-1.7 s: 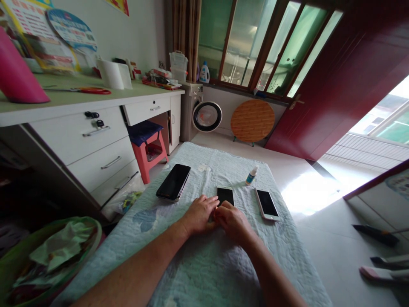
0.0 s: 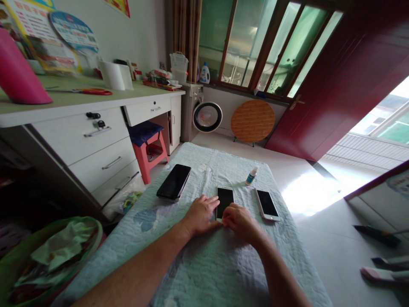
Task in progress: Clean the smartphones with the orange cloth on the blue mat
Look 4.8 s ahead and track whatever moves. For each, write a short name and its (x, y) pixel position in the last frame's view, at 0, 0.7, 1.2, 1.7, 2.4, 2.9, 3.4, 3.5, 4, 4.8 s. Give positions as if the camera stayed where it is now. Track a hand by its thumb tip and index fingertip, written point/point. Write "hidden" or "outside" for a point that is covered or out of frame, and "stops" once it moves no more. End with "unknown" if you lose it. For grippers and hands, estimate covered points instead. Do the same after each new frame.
orange cloth: (225, 221) (221, 211) (229, 222) (231, 206) (228, 217) (229, 208) (229, 192) (227, 191) stops
right hand: (228, 220)/(225, 224) (223, 212)/(221, 216) (234, 224)/(229, 228) (232, 205)/(231, 208) (231, 217)/(231, 220) (231, 208)/(230, 211) (230, 190)/(229, 193) (228, 188)/(227, 190) (226, 187)/(224, 190) (230, 185)/(228, 189)

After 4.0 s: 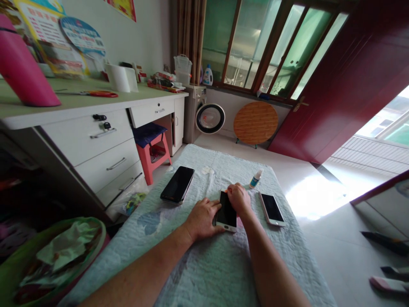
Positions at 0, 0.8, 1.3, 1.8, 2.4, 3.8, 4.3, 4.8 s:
orange cloth: (231, 193) (231, 192) (223, 191) (234, 192) (231, 190) (224, 190) (221, 189) (235, 191)
right hand: (230, 190)/(228, 193) (234, 188)/(232, 193) (226, 189)/(224, 191) (236, 190)/(235, 190) (235, 189)/(231, 189) (227, 188)/(224, 188) (223, 188)/(220, 188) (236, 189)/(234, 190)

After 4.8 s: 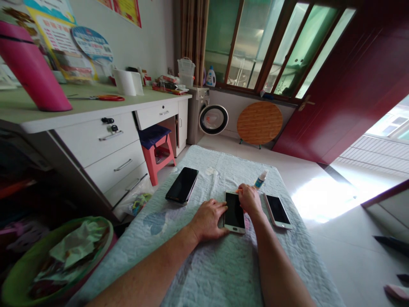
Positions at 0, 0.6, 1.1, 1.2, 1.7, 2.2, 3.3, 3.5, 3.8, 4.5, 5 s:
orange cloth: (239, 192) (239, 197) (242, 213) (241, 211) (242, 199) (243, 213) (244, 217) (246, 221) (245, 214) (246, 223) (243, 214)
right hand: (241, 190)/(238, 191) (242, 196)/(240, 198) (244, 211)/(243, 214) (245, 209)/(243, 211) (244, 199)/(243, 201) (244, 206)/(244, 208) (245, 208)/(244, 206) (247, 208)/(246, 206) (249, 198)/(246, 200) (244, 209)/(243, 210) (245, 200)/(245, 202)

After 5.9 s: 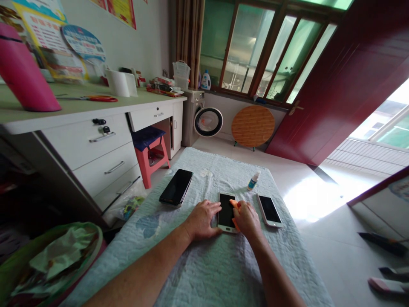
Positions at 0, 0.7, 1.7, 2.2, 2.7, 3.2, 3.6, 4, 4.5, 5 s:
orange cloth: (235, 214) (238, 206) (240, 224) (235, 201) (239, 220) (244, 240) (232, 224) (233, 233) (221, 229) (219, 228)
left hand: (222, 233)/(223, 209) (221, 232)/(224, 210) (222, 232)/(224, 210) (222, 232)/(223, 210) (221, 232)/(223, 210) (222, 232)/(223, 209) (222, 231)/(222, 209) (220, 228)/(223, 207) (217, 219)/(224, 209) (217, 219)/(224, 210)
right hand: (236, 208)/(236, 208) (239, 198)/(239, 198) (238, 213)/(237, 221) (234, 203)/(234, 202) (240, 214)/(236, 216) (237, 227)/(238, 238) (238, 226)/(231, 231) (235, 232)/(233, 236) (222, 226)/(222, 230) (222, 226)/(222, 228)

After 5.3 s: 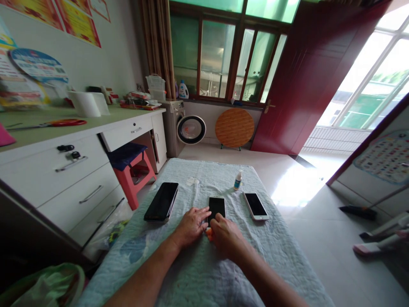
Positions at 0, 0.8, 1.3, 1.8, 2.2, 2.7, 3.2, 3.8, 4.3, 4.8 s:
orange cloth: (210, 233) (214, 234) (209, 233) (214, 226) (220, 212) (212, 204) (220, 234) (221, 211) (221, 210) (211, 216)
left hand: (208, 225)/(214, 214) (205, 223)/(213, 214) (208, 224)/(213, 213) (209, 228)/(213, 213) (209, 230)/(213, 213) (213, 236)/(215, 213) (211, 234)/(213, 214) (213, 240)/(209, 217) (214, 234)/(208, 216) (211, 225)/(210, 211)
right hand: (212, 231)/(212, 232) (216, 232)/(216, 233) (211, 231)/(211, 234) (219, 224)/(218, 230) (221, 205)/(220, 211) (213, 205)/(212, 211) (230, 233)/(221, 240) (225, 213)/(220, 213) (225, 214)/(220, 214) (214, 220)/(210, 224)

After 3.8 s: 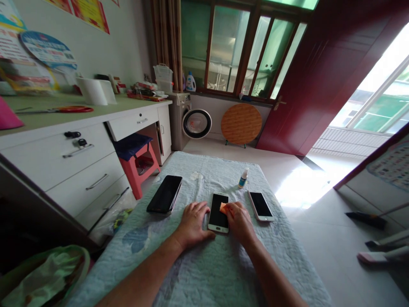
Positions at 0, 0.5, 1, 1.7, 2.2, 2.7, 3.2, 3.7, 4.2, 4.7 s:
white smartphone: (219, 212) (219, 211) (218, 206) (215, 205) (215, 205) (222, 206) (222, 206) (224, 209) (221, 201) (220, 206)
orange cloth: (224, 208) (224, 208) (214, 213) (227, 209) (219, 226) (228, 209) (224, 222) (236, 211) (229, 218) (233, 223)
left hand: (214, 237)/(211, 213) (216, 231)/(211, 212) (214, 222)/(213, 207) (205, 207)/(204, 208) (204, 207)/(203, 207) (213, 216)/(212, 219) (214, 217)/(212, 222) (216, 221)/(217, 223) (208, 215)/(210, 216) (208, 216)/(215, 217)
right hand: (228, 210)/(223, 210) (228, 212)/(223, 211) (217, 217)/(213, 221) (231, 209)/(226, 208) (224, 227)/(221, 229) (229, 202)/(224, 197) (225, 209)/(217, 203) (239, 196)/(236, 191) (225, 206)/(222, 208) (233, 208)/(227, 204)

